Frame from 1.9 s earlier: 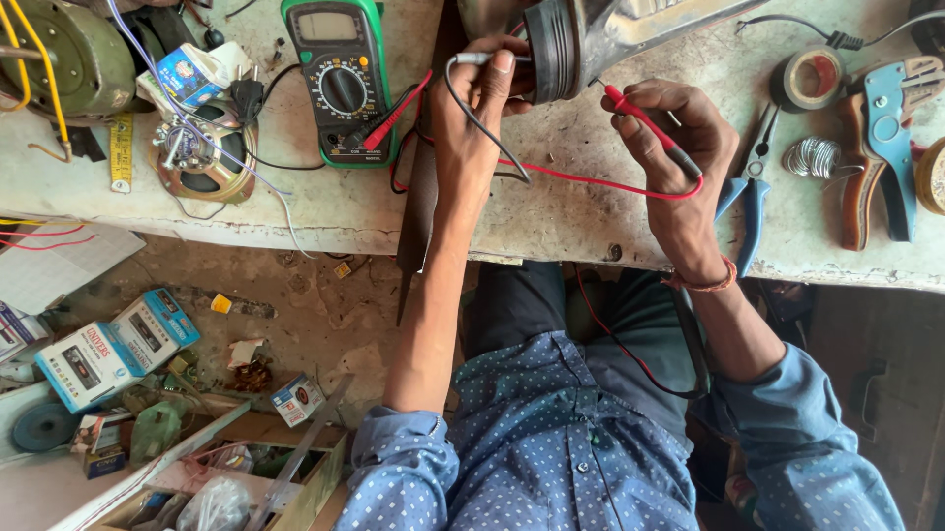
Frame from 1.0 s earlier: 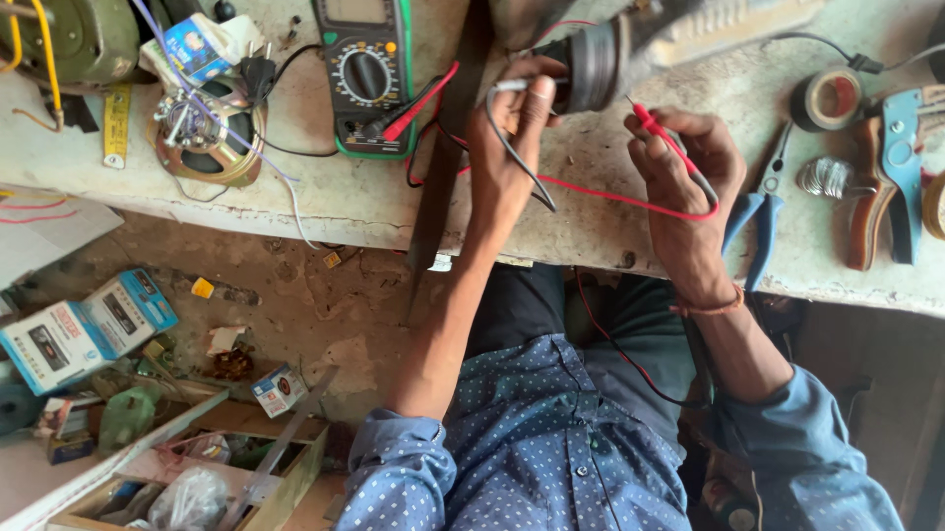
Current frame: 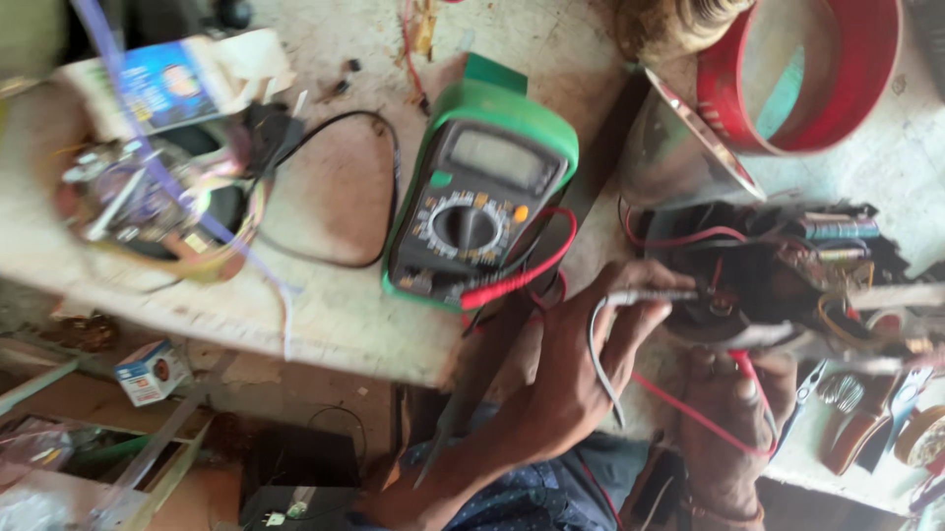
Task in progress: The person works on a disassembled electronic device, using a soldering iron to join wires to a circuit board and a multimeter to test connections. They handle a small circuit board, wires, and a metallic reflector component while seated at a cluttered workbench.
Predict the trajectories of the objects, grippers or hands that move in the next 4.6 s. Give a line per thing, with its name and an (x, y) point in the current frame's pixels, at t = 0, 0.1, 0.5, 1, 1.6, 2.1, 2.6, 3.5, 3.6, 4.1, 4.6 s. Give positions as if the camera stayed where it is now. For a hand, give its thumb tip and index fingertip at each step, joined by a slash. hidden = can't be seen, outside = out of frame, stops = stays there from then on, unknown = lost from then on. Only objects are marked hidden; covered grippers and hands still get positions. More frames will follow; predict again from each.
black flashlight housing with circuit board: (820, 288) (828, 264) (832, 215) (810, 276) (815, 265) (846, 324) (898, 417) (871, 422) (873, 426) (869, 425) (855, 422)
gray-black multimeter probe: (653, 296) (660, 282) (663, 264) (625, 331) (633, 289) (642, 320) (658, 378) (637, 387) (637, 390) (640, 395) (629, 395)
red multimeter probe: (750, 379) (759, 383) hidden hidden hidden (732, 407) (759, 452) (757, 481) (757, 482) (756, 479) (752, 487)
left hand: (664, 300)/(678, 284) (661, 287)/(676, 265) (664, 269)/(653, 254) (649, 342)/(641, 318) (636, 287)/(640, 275) (650, 317)/(660, 308) (671, 380)/(678, 365) (654, 395)/(658, 377) (654, 399)/(658, 380) (658, 405)/(655, 380) (648, 403)/(647, 379)
right hand: (752, 391)/(745, 369) (756, 381)/(749, 360) (770, 386)/(760, 376) (749, 405)/(740, 401) (713, 409)/(700, 407) (721, 401)/(725, 382) (741, 452)/(753, 429) (747, 481)/(752, 458) (748, 482)/(753, 459) (744, 479)/(749, 454) (741, 487)/(745, 461)

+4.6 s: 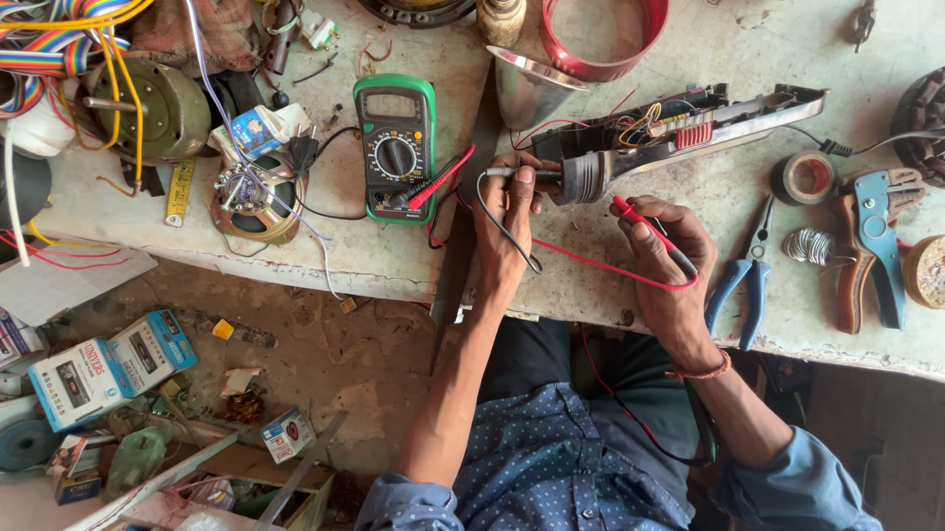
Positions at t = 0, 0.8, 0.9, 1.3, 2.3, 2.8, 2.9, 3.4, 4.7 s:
black flashlight housing with circuit board: (664, 137) (667, 152) (666, 152) (664, 159) (666, 162) (658, 162) (656, 160) (655, 151) (626, 92)
gray-black multimeter probe: (523, 174) (522, 183) (522, 183) (522, 183) (523, 184) (508, 186) (509, 186) (518, 184) (505, 141)
red multimeter probe: (648, 229) (651, 243) (650, 243) (648, 249) (647, 250) (640, 249) (638, 247) (636, 238) (620, 192)
left hand: (523, 164)/(540, 170) (525, 177)/(540, 180) (525, 176)/(541, 178) (525, 176)/(540, 179) (523, 179)/(537, 181) (508, 179)/(526, 179) (511, 180)/(527, 179) (527, 183)/(531, 178) (508, 136)/(517, 131)
right hand: (637, 229)/(638, 213) (635, 241)/(639, 225) (635, 243)/(640, 227) (631, 246)/(635, 233) (634, 245)/(634, 235) (624, 242)/(626, 230) (624, 242)/(626, 230) (620, 232)/(622, 222) (608, 191)/(611, 177)

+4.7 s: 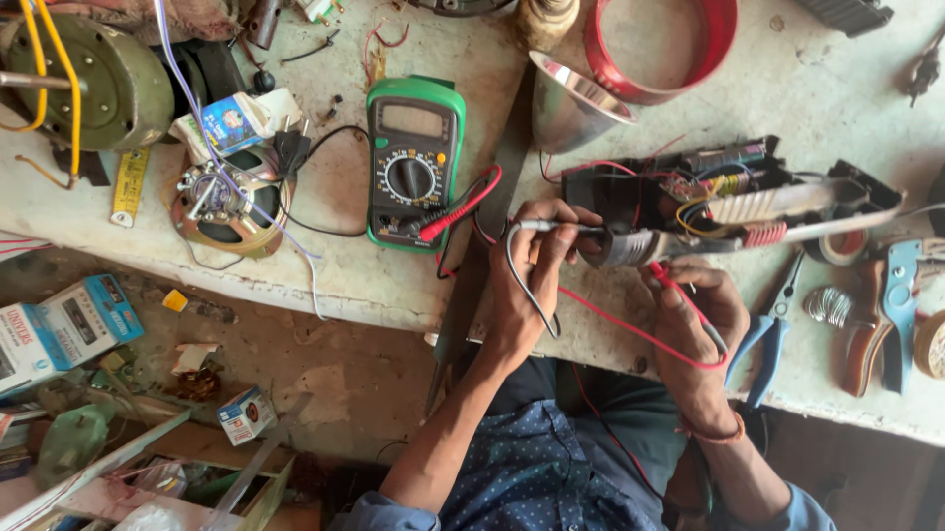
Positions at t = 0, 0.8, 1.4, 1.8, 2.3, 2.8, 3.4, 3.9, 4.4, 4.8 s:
black flashlight housing with circuit board: (727, 204) (724, 208) (715, 191) (701, 182) (703, 212) (711, 200) (730, 191) (735, 203) stops
gray-black multimeter probe: (561, 227) (579, 258) (586, 254) (582, 250) (580, 261) (543, 217) (563, 178) (576, 193) stops
red multimeter probe: (684, 298) (680, 307) (686, 335) (693, 328) (678, 312) (682, 295) (709, 315) stops
left hand: (567, 224)/(576, 216) (619, 272)/(599, 236) (621, 255)/(609, 219) (620, 254)/(614, 221) (605, 264)/(603, 234) (563, 191)/(580, 193) (558, 163)/(588, 172) (581, 174)/(606, 172) (584, 181)/(608, 174) (583, 182)/(608, 176)
right hand: (669, 292)/(674, 278) (666, 304)/(671, 289) (670, 329)/(679, 316) (673, 320)/(683, 309) (658, 299)/(663, 278) (657, 279)/(668, 275) (680, 298)/(684, 306) (683, 303)/(681, 303) (684, 304)/(683, 301) (686, 301)/(689, 296)

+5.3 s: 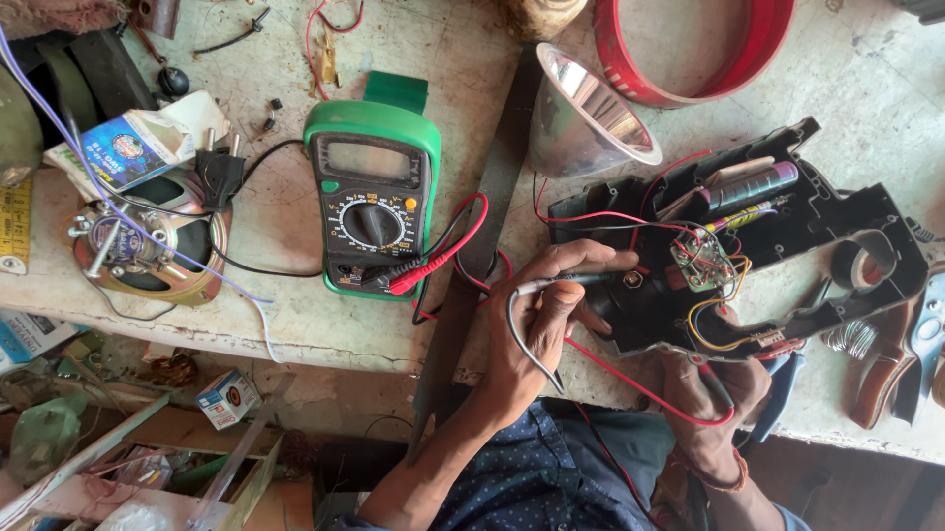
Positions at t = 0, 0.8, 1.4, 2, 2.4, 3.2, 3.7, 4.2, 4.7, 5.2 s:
black flashlight housing with circuit board: (741, 251) (743, 254) (741, 256) (720, 256) (684, 269) (684, 269) (674, 281) (664, 269) (684, 283) (684, 287)
gray-black multimeter probe: (569, 280) (567, 285) (566, 290) (574, 325) (561, 342) (510, 472) (390, 195) (407, 234) (419, 263) (419, 263)
red multimeter probe: (709, 376) (710, 380) (711, 382) (685, 361) (630, 401) (548, 438) (432, 170) (457, 239) (422, 290) (422, 290)
left hand: (576, 274)/(606, 246) (569, 285)/(597, 256) (570, 287)/(602, 252) (640, 425)/(630, 365) (623, 432)/(615, 418) outside (414, 363)/(449, 317) (458, 358)/(491, 306) (670, 388)/(697, 363) (694, 392)/(709, 386)
right hand: (679, 352)/(680, 346) (678, 355)/(679, 350) (678, 360)/(676, 357) (661, 364)/(662, 362) (634, 485)/(647, 469) outside outside (700, 496)/(710, 486) (716, 518)/(732, 506) (711, 517)/(733, 505)

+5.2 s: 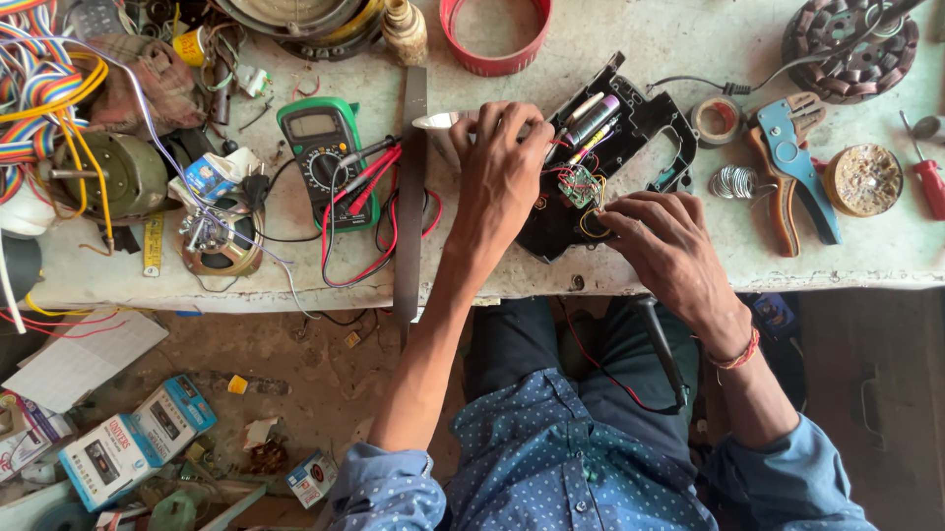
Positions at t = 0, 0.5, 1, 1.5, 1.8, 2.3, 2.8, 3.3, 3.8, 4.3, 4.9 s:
silver cone reflector: (444, 134) (444, 134) (444, 134) (444, 134) (444, 134) (460, 149) (461, 149) (469, 143) (463, 164) stops
left hand: (545, 146)/(550, 134) (531, 176)/(536, 154) (520, 170)/(526, 142) (540, 204)/(531, 194) (528, 209)/(525, 159) (532, 184)/(542, 113) (546, 175)/(553, 131) (553, 152)/(547, 132) (537, 217)/(547, 191) (526, 222)/(536, 192) (544, 226)/(545, 213)
right hand: (610, 248)/(602, 213) (612, 250)/(602, 213) (603, 252)/(598, 215) (604, 255)/(599, 218) (602, 251)/(597, 216) (607, 252)/(603, 216) (610, 254)/(604, 217) (615, 249)/(610, 211) (614, 249)/(610, 215) (611, 251)/(607, 215) (579, 250)/(574, 215)

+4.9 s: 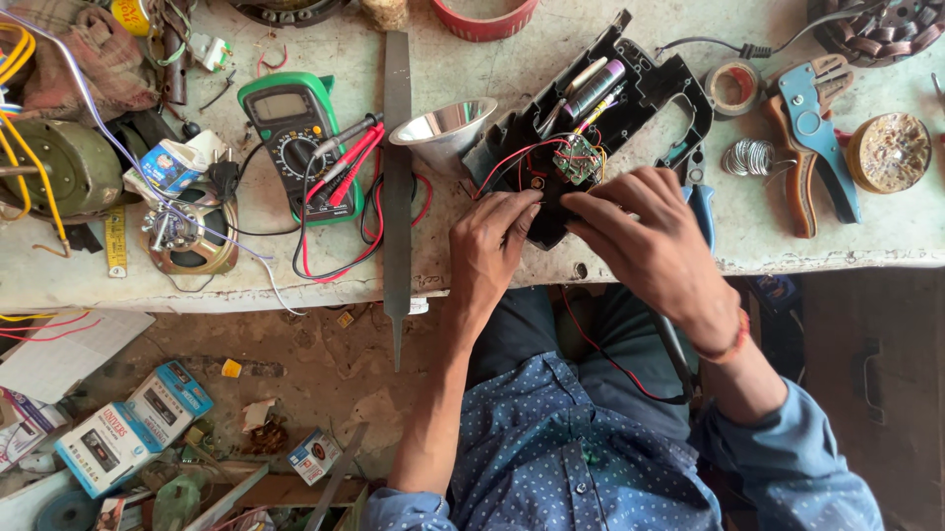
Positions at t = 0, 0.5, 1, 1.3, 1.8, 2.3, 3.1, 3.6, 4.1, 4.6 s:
round tin of soldering flux: (890, 152) (890, 152) (890, 152) (890, 152) (890, 152) (890, 152) (890, 152) (890, 152) (890, 152) (846, 161)
right hand: (573, 234)/(568, 196) (543, 213)/(539, 194) (542, 211)/(544, 196) (549, 205)/(547, 188) (540, 219)/(540, 200) (534, 219)/(534, 197) (544, 220)/(545, 203) (555, 221)/(552, 200) (841, 167)/(940, 131) (785, 193)/(861, 143)

